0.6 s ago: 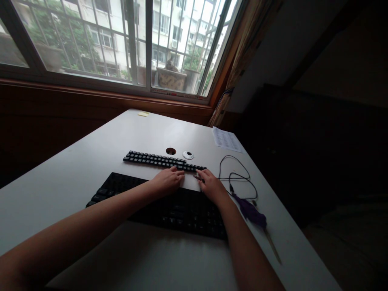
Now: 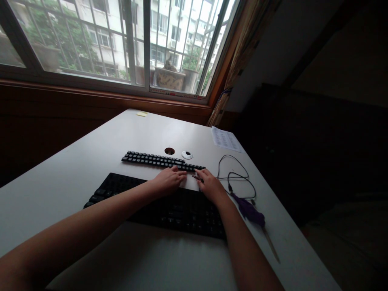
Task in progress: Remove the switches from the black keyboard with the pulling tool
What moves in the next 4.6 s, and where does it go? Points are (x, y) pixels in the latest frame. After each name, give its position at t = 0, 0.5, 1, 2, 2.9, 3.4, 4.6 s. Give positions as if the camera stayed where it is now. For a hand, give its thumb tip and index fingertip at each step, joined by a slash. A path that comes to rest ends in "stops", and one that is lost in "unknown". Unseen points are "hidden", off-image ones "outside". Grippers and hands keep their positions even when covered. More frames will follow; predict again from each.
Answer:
wire keycap puller with black handle: (198, 179) (197, 178) (197, 178) (208, 172) (225, 194) (223, 202) (226, 195)
left hand: (180, 181)/(186, 180) (181, 182)/(187, 179) (180, 182)/(187, 179) (182, 184)/(188, 181) (171, 228)/(185, 202) (171, 228)/(184, 202) (172, 225)/(183, 201)
right hand: (199, 180)/(195, 170) (198, 180)/(195, 169) (197, 180)/(195, 169) (205, 172)/(203, 168) (218, 194)/(219, 199) (211, 205)/(211, 207) (217, 196)/(215, 202)

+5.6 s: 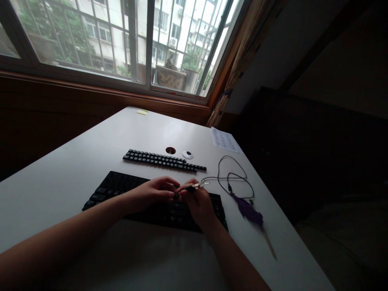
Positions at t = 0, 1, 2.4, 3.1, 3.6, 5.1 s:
wire keycap puller with black handle: (191, 188) (195, 193) (195, 194) (202, 188) (209, 176) (203, 178)
black keycap: (176, 196) (179, 196) (183, 189) (192, 183) (202, 174) (198, 170)
left hand: (175, 195)/(180, 187) (174, 194)/(177, 181) (173, 190)/(173, 182) (175, 187)/(176, 189) (177, 193)/(178, 194) (177, 194)/(178, 195)
right hand: (183, 191)/(178, 193) (186, 194)/(180, 194) (191, 194)/(185, 191) (193, 188)/(191, 183) (204, 176)/(202, 173) (204, 179)/(200, 172)

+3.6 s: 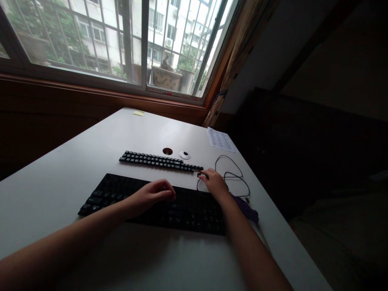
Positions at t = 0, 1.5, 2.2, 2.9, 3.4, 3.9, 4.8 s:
wire keycap puller with black handle: (206, 175) (200, 178) (199, 178) (199, 178) (201, 178) (224, 173) (224, 195)
right hand: (201, 176)/(199, 173) (201, 179)/(197, 172) (201, 180)/(196, 171) (200, 180)/(196, 170) (201, 180)/(197, 170) (224, 170)/(223, 173) (221, 193)/(221, 194)

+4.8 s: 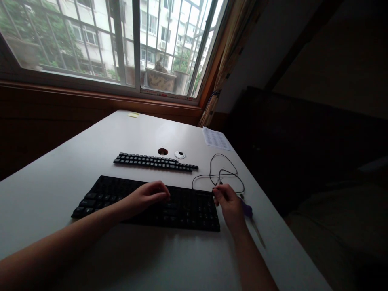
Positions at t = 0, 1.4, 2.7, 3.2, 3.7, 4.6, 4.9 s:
wire keycap puller with black handle: (218, 192) (217, 196) (216, 196) (211, 200) (217, 198) (192, 190) (187, 189)
left hand: (168, 196)/(169, 197) (168, 197)/(170, 198) (169, 218)/(180, 211) (168, 227)/(181, 211) (168, 227)/(182, 211) (171, 208)/(174, 197) (170, 204)/(169, 196)
right hand: (215, 190)/(215, 191) (209, 194)/(211, 203) (208, 194)/(208, 203) (205, 198)/(206, 204) (208, 195)/(208, 204) (182, 187)/(186, 193) (176, 186)/(179, 192)

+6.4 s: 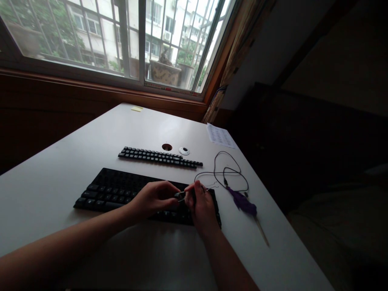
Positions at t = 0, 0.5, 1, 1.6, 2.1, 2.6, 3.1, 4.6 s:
wire keycap puller with black handle: (196, 192) (208, 192) (197, 197) (195, 199) (217, 172) (211, 171) (209, 170) (205, 174)
black keycap: (178, 196) (175, 188) (177, 190) (179, 193) (207, 170) (202, 169) (201, 168) (198, 166)
left hand: (178, 203)/(179, 196) (175, 193)/(175, 186) (176, 197)/(174, 190) (177, 200)/(174, 191) (177, 213)/(185, 204) (179, 228)/(189, 215) stops
right hand: (197, 182)/(187, 191) (206, 182)/(201, 192) (183, 192)/(181, 189) (182, 198)/(180, 191) (209, 172)/(209, 171) (204, 171)/(204, 170) (205, 170)/(202, 168) (204, 175)/(198, 166)

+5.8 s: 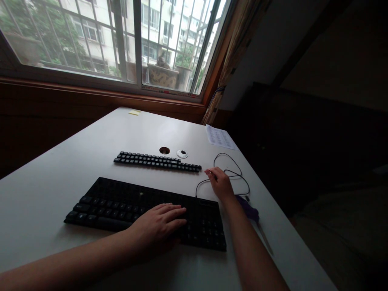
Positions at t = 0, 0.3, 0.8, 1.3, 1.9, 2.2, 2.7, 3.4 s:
wire keycap puller with black handle: (213, 175) (222, 174) (232, 198) (224, 202) (222, 207) (223, 209) (225, 211) (231, 217)
right hand: (208, 172)/(205, 173) (221, 166)/(215, 172) (225, 188)/(229, 196) (222, 195)/(223, 205) (224, 196)/(220, 211) (224, 201)/(220, 214) (226, 205)/(221, 217) (221, 216)/(221, 221)

